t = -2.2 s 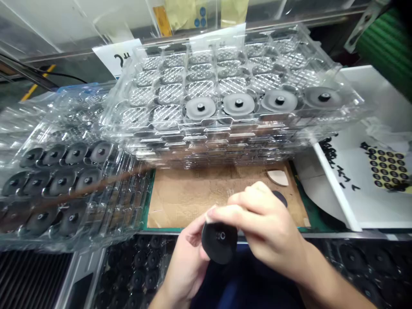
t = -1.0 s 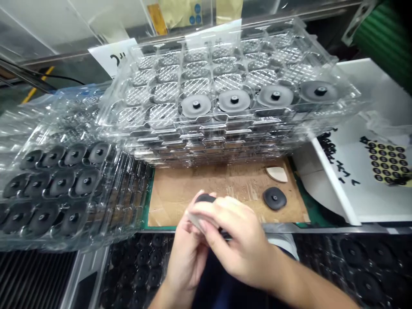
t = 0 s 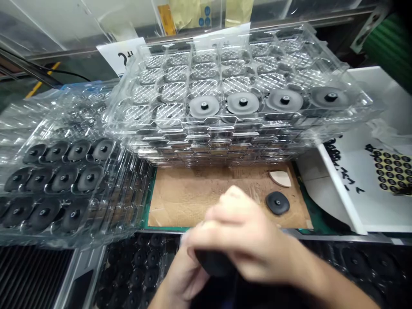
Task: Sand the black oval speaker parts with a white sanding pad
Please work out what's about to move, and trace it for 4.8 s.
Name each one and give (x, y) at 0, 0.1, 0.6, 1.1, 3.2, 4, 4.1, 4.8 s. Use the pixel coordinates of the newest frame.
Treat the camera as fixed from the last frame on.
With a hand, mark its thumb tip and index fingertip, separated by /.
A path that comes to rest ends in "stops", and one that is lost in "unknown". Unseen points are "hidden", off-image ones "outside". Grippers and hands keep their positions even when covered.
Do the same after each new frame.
black oval speaker part: (216, 258) (211, 238) (214, 225) (230, 212) (168, 109) stops
black oval speaker part: hidden hidden hidden hidden hidden (260, 220) (260, 221) (195, 211)
left hand: (201, 235)/(218, 219) (193, 236)/(216, 214) (217, 241)/(184, 192) (221, 214)/(230, 209) unknown
right hand: (213, 222)/(194, 229) (221, 194)/(208, 193) (231, 203)/(224, 188) (240, 212)/(227, 209) unknown

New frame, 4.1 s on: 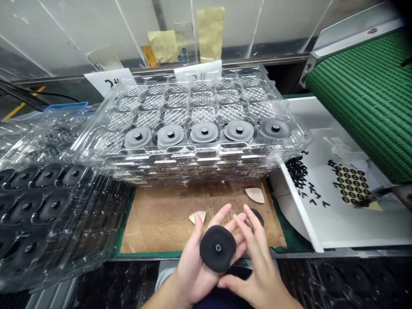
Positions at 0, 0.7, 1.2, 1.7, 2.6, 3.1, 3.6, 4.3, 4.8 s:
black oval speaker part: (218, 248) (162, 239) (140, 237) (147, 244) (180, 230) (165, 229) (146, 240) (143, 241) (170, 238)
white sanding pad: (198, 217) (198, 217) (179, 221) (134, 264) (213, 219) (214, 216) (159, 250) (196, 219) (176, 232)
left hand: (199, 213)/(229, 206) (149, 242)/(164, 226) (129, 245)/(146, 221) (140, 262)/(162, 222) (169, 236)/(177, 211) (148, 235)/(162, 214) (144, 253)/(141, 225) (142, 253)/(135, 225) (167, 253)/(156, 222)
right hand: (219, 276)/(235, 221) (197, 230)/(196, 211) (172, 226)/(169, 220) (147, 258)/(132, 255) (217, 215)/(210, 209) (212, 218)/(211, 213) (163, 242)/(154, 237) (192, 223)/(188, 218) (183, 233)/(173, 230)

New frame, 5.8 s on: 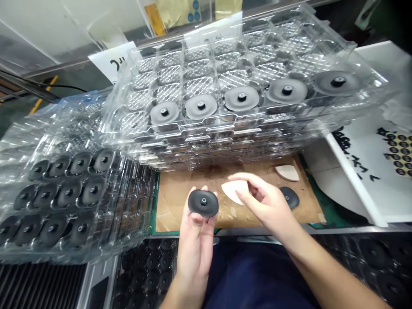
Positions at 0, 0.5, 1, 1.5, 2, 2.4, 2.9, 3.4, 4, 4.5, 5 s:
black oval speaker part: (203, 203) (207, 211) (219, 223) (218, 219) (218, 216) (219, 217) (229, 227) (250, 264) (245, 240) hidden hidden
white sanding pad: (235, 191) (200, 228) (243, 224) (210, 240) (244, 214) (210, 230) (249, 226) (222, 248) (252, 195) (237, 210) (205, 244)
left hand: (196, 211)/(195, 190) (203, 224)/(205, 200) (209, 231)/(213, 200) unknown
right hand: (232, 195)/(225, 188) (208, 220)/(195, 219) (237, 226)/(224, 227) (234, 221)/(217, 223) (245, 216)/(239, 207) (223, 227)/(207, 221) (251, 228)/(235, 225) (245, 229)/(226, 236) (255, 209)/(239, 201) (243, 227)/(220, 231) (239, 230)/(212, 232)

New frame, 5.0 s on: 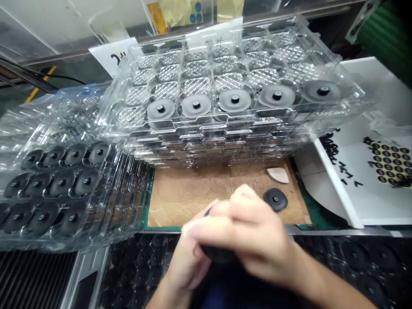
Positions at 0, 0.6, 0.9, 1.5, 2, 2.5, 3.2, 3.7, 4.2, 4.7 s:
black oval speaker part: hidden (211, 208) (206, 220) (213, 219) (206, 203) (203, 202) (207, 211) (207, 206) (202, 211) (205, 216)
white sanding pad: (188, 229) (213, 197) (201, 209) (216, 194) (233, 205) (233, 213) (206, 218) (207, 217) (237, 217) (213, 233)
right hand: (220, 218)/(197, 219) (226, 198)/(214, 186) (204, 214)/(191, 210) (228, 192)/(211, 192) (234, 208)/(230, 199) (233, 206)/(227, 204) (218, 223)/(203, 218) (219, 222)/(202, 217) (236, 215)/(231, 213) (207, 225)/(193, 229)

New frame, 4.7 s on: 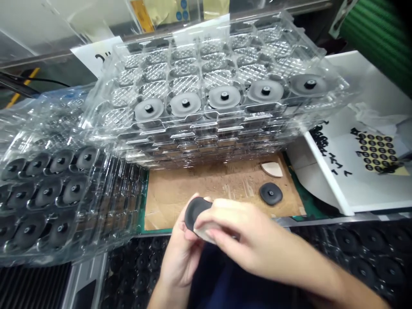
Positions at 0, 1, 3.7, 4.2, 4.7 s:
black oval speaker part: (199, 216) (216, 249) (218, 239) (211, 231) hidden
white sanding pad: (206, 233) hidden (209, 217) (207, 206) (171, 231)
left hand: (204, 219)/(199, 197) (210, 238)/(223, 210) (215, 236)/(227, 212) (208, 240)/(214, 202) unknown
right hand: (200, 226)/(186, 231) (218, 221)/(198, 232) (230, 212)/(210, 206) (212, 215)/(191, 220) (200, 219)/(179, 222)

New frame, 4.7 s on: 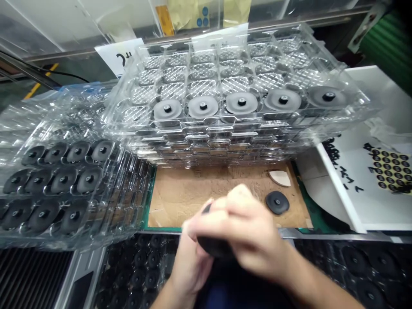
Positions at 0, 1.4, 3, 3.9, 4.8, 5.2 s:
black oval speaker part: hidden (216, 225) hidden (212, 223) (221, 226) (232, 233)
white sanding pad: (189, 227) (220, 208) (205, 207) (206, 216) (236, 199) (238, 201)
right hand: (217, 218)/(196, 220) (237, 220)/(218, 219) (230, 208)/(210, 210) (209, 218)/(196, 218) (244, 197)/(234, 193) (257, 215)/(251, 207)

